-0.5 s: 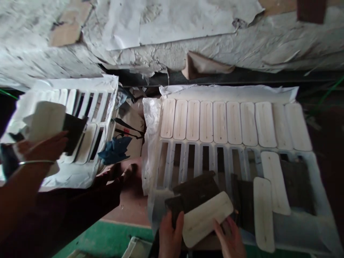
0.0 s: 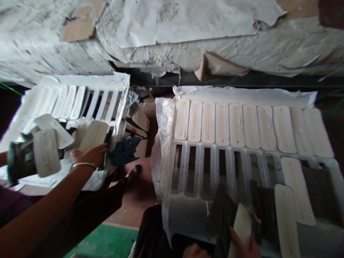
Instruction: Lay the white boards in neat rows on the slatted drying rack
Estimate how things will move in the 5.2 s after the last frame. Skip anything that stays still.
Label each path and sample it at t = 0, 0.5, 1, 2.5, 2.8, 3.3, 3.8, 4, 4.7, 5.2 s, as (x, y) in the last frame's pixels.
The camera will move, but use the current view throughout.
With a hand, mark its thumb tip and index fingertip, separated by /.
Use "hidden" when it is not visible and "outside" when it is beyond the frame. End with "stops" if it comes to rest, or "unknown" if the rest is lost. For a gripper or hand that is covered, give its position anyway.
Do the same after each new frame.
white board with dark fabric pocket: (235, 217) (237, 205) (191, 182) (184, 163) (177, 171) (177, 169) (177, 168) (177, 168) (177, 163) (177, 163)
white board with dark fabric pocket: hidden hidden hidden (134, 205) (136, 203) (140, 197) (141, 193) (139, 193) (178, 215) (211, 230)

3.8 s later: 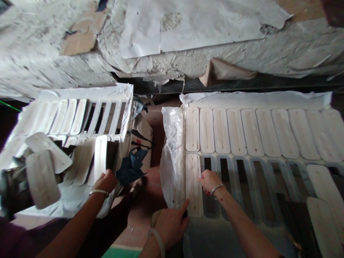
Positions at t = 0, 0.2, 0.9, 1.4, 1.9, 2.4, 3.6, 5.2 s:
white board with dark fabric pocket: (157, 219) (155, 220) (207, 250) outside (239, 222) (225, 198) (211, 188) (210, 186)
left hand: (186, 219)/(186, 202) (185, 218)/(185, 203) (174, 208)/(182, 207) (183, 210)/(175, 193) (237, 248)/(224, 222) (223, 217)/(222, 206) (202, 193)/(204, 177) (207, 195)/(205, 171)
right hand: (198, 179)/(200, 183) (199, 179)/(201, 181) outside/(213, 246) outside/(241, 252) (240, 217)/(224, 219) (228, 188)/(212, 192) (216, 190)/(215, 192) (213, 190)/(215, 193)

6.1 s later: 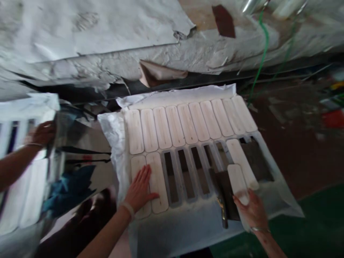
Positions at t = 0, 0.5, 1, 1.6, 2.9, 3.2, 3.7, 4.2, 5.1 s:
white board with dark fabric pocket: (240, 193) (215, 191) (180, 187) (171, 176) stops
white board with dark fabric pocket: (242, 164) (242, 164) (242, 164) (242, 164) (242, 164) (242, 164) (239, 160) (216, 175) (204, 190)
left hand: (159, 194)/(151, 168) (159, 198)/(153, 169) (161, 193)/(160, 172) (163, 184)/(162, 170) (166, 187)/(164, 169) (169, 189)/(170, 170) (169, 188)/(171, 171) (172, 178)/(169, 167) (192, 198)/(193, 202)

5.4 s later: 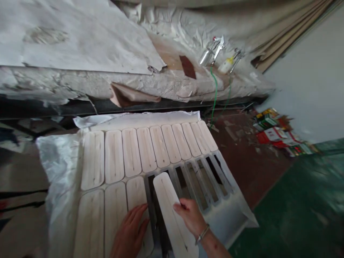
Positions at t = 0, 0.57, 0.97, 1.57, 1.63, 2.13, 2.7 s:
white board with dark fabric pocket: (175, 214) (166, 208) (159, 207) (157, 205) (158, 206) (158, 205) (155, 203)
left hand: (145, 219)/(148, 206) (143, 219)/(149, 202) (142, 216)/(148, 196) stops
right hand: (173, 204)/(181, 212) (164, 198)/(164, 203) (159, 198)/(159, 204) (156, 200)/(160, 208) (156, 200)/(160, 208) (157, 199)/(164, 208) (158, 236)/(155, 227)

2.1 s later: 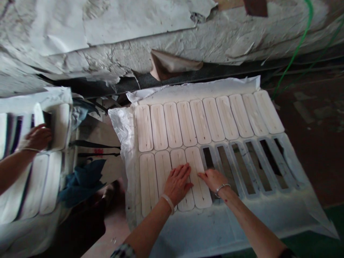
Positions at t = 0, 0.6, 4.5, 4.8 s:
white board with dark fabric pocket: (198, 177) (195, 166) stops
stack of boards with dark fabric pockets: hidden hidden outside (176, 234)
right hand: (198, 172)/(205, 181) (200, 201)/(196, 194) outside (198, 202)/(193, 188)

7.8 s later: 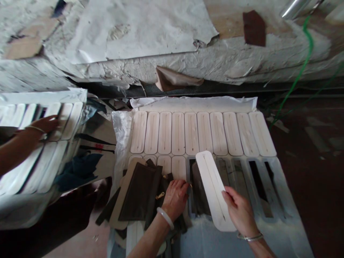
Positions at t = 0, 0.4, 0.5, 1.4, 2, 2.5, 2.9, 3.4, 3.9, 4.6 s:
white board with dark fabric pocket: (215, 191) (209, 187) (206, 190) (198, 190) (197, 189) stops
left hand: (186, 193)/(190, 188) (186, 192)/(190, 188) (186, 191)/(190, 184) (188, 181)/(186, 182) (187, 182)/(192, 171) (189, 187)/(193, 170) (190, 189)/(193, 171) (189, 190)/(193, 170) (189, 189)/(192, 170) (191, 193)/(192, 170)
right hand: (223, 193)/(220, 191) (216, 192)/(215, 190) (214, 193)/(213, 191) (203, 188)/(204, 195) (203, 188)/(203, 195) (201, 187)/(203, 195) (199, 186)/(204, 196) (199, 188)/(203, 191) stops

